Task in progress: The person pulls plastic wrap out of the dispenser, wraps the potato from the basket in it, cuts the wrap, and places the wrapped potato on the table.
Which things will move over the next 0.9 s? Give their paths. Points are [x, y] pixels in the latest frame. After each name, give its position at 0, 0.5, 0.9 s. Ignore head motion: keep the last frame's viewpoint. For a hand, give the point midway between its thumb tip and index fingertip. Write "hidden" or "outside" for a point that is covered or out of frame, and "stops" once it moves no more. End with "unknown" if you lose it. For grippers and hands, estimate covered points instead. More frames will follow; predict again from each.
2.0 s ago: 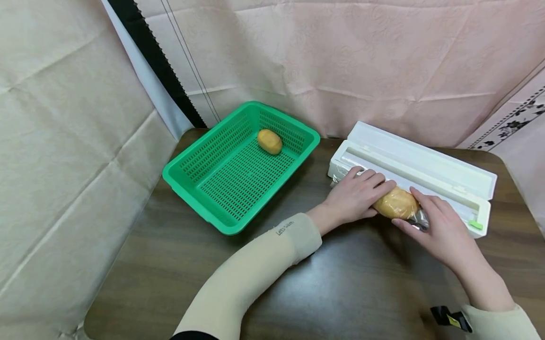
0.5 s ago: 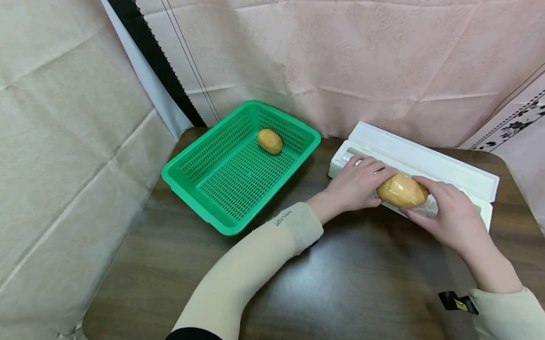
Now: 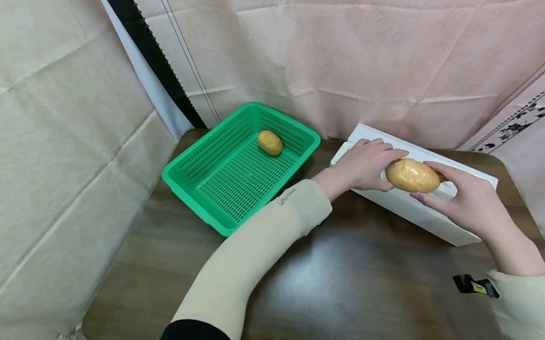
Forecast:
potato in clear plastic wrap: [413, 176] [428, 155] [443, 136]
left hand: [398, 171] [413, 151] [430, 134]
right hand: [419, 182] [433, 163] [451, 142]

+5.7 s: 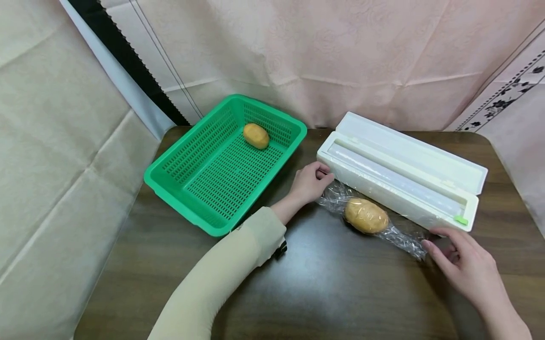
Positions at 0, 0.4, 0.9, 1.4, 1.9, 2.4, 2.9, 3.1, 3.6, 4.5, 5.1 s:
left hand: [329, 174] [329, 171] [323, 171] [320, 171] [321, 169] [365, 170] [436, 196] [453, 204] [467, 216] [469, 212] [456, 209]
right hand: [426, 238] [426, 239] [432, 241] [427, 241] [448, 239] [453, 212] [448, 211] [451, 213] [457, 217] [459, 217] [455, 214]

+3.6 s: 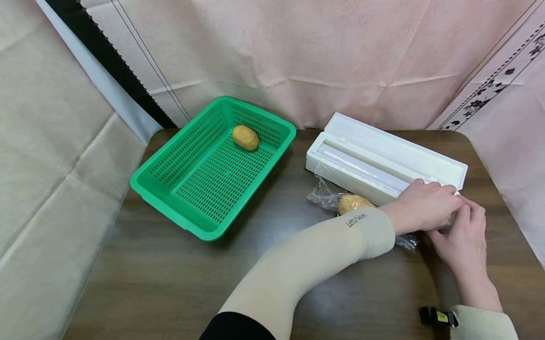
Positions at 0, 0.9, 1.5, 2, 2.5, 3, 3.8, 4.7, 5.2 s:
left hand: [450, 211] [451, 207] [440, 204] [419, 196] [383, 176] [353, 163] [325, 153] [322, 153] [330, 157]

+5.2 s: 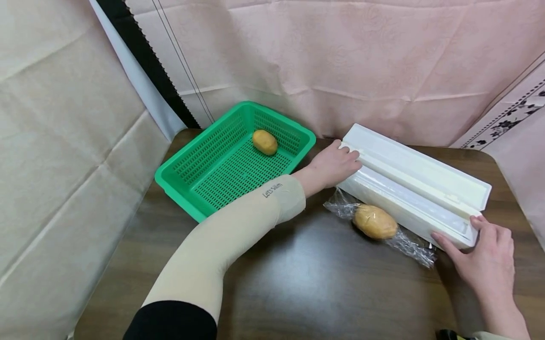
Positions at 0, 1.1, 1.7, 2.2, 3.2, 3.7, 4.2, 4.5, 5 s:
left hand: [348, 166] [340, 175] [335, 186] [332, 200] [338, 210] [353, 207] [376, 215] stops
right hand: [455, 226] [437, 234] [437, 238] [437, 254] [427, 260] [405, 234] [400, 226] [400, 224] [406, 222]

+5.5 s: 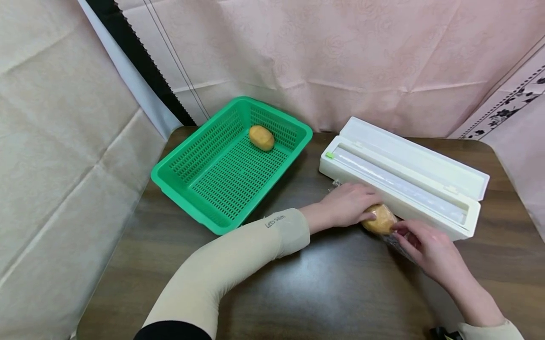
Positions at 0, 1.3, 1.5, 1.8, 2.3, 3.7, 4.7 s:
potato in clear plastic wrap: [380, 218] [374, 214] [374, 214] [371, 214] [367, 213] [358, 197] [356, 202]
left hand: [378, 210] [362, 210] [362, 210] [363, 208] [360, 211] [349, 197] [346, 202]
right hand: [392, 232] [386, 227] [385, 228] [384, 227] [379, 223] [385, 196] [378, 194]

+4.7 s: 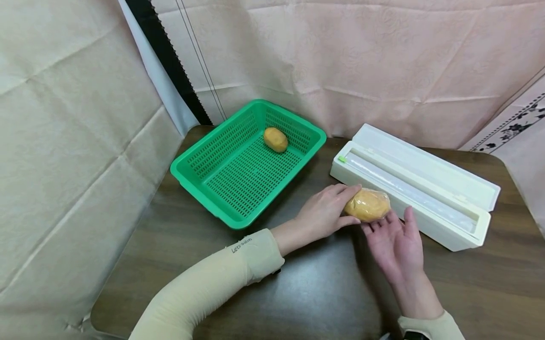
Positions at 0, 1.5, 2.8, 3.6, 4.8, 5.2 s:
potato in clear plastic wrap: [367, 205] [352, 221] [348, 219] [344, 215] [339, 206] [337, 206]
left hand: [358, 205] [345, 219] [319, 215] [332, 211] [310, 191] [316, 193]
right hand: [389, 198] [368, 216] [349, 220] [343, 215] [337, 208] [335, 207]

